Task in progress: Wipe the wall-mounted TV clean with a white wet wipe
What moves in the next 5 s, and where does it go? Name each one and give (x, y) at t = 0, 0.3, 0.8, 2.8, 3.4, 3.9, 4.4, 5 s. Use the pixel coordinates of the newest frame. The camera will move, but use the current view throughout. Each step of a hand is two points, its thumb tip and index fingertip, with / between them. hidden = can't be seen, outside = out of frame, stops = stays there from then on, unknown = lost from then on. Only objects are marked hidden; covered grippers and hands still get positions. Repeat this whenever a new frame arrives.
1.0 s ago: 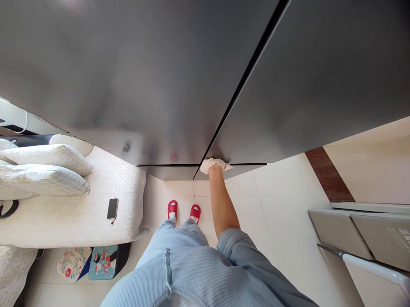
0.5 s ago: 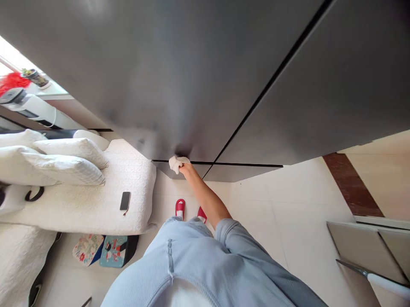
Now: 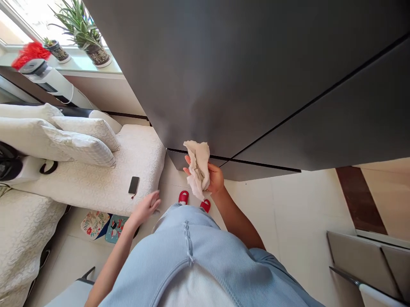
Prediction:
crumpled beige wiping cloth: (198, 168) (218, 167) (218, 173) hidden outside outside outside outside
right hand: (202, 162)/(192, 157) (220, 171)/(215, 160) (230, 186)/(221, 187) unknown

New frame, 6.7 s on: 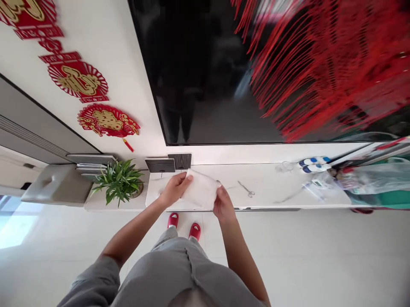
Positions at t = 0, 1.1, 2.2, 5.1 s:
white wet wipe: (201, 189) (186, 158) (230, 85) outside
red fringed lace cover: (333, 64) (333, 64) outside outside
left hand: (192, 175)/(186, 185) (168, 143)/(158, 152) unknown
right hand: (217, 187)/(210, 184) (184, 154)/(184, 152) (217, 54)/(224, 52) unknown

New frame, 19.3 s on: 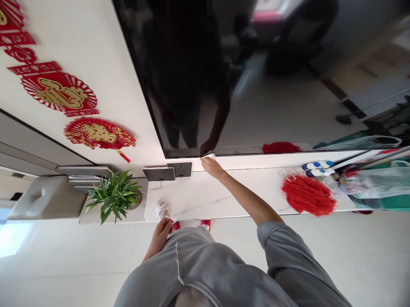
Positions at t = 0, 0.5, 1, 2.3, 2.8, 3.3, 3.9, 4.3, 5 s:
white wet wipe: (208, 156) (196, 168) (192, 160) (257, 160) (247, 156) (267, 154) (306, 157) (310, 157) (318, 156)
left hand: (172, 220)/(172, 223) (177, 220)/(176, 223) (161, 230)/(159, 234) (207, 224)/(203, 228) (206, 222)/(201, 225) (217, 218)/(210, 221) (289, 223)/(276, 226) (296, 221)/(281, 224) (284, 221)/(270, 223)
right hand: (204, 162)/(198, 165) (202, 169)/(201, 166) (198, 158)/(197, 158) (268, 159)/(265, 158) (249, 155)/(247, 154) (271, 153)/(268, 153) (311, 155)/(309, 154) (315, 155)/(313, 154) (323, 153)/(317, 151)

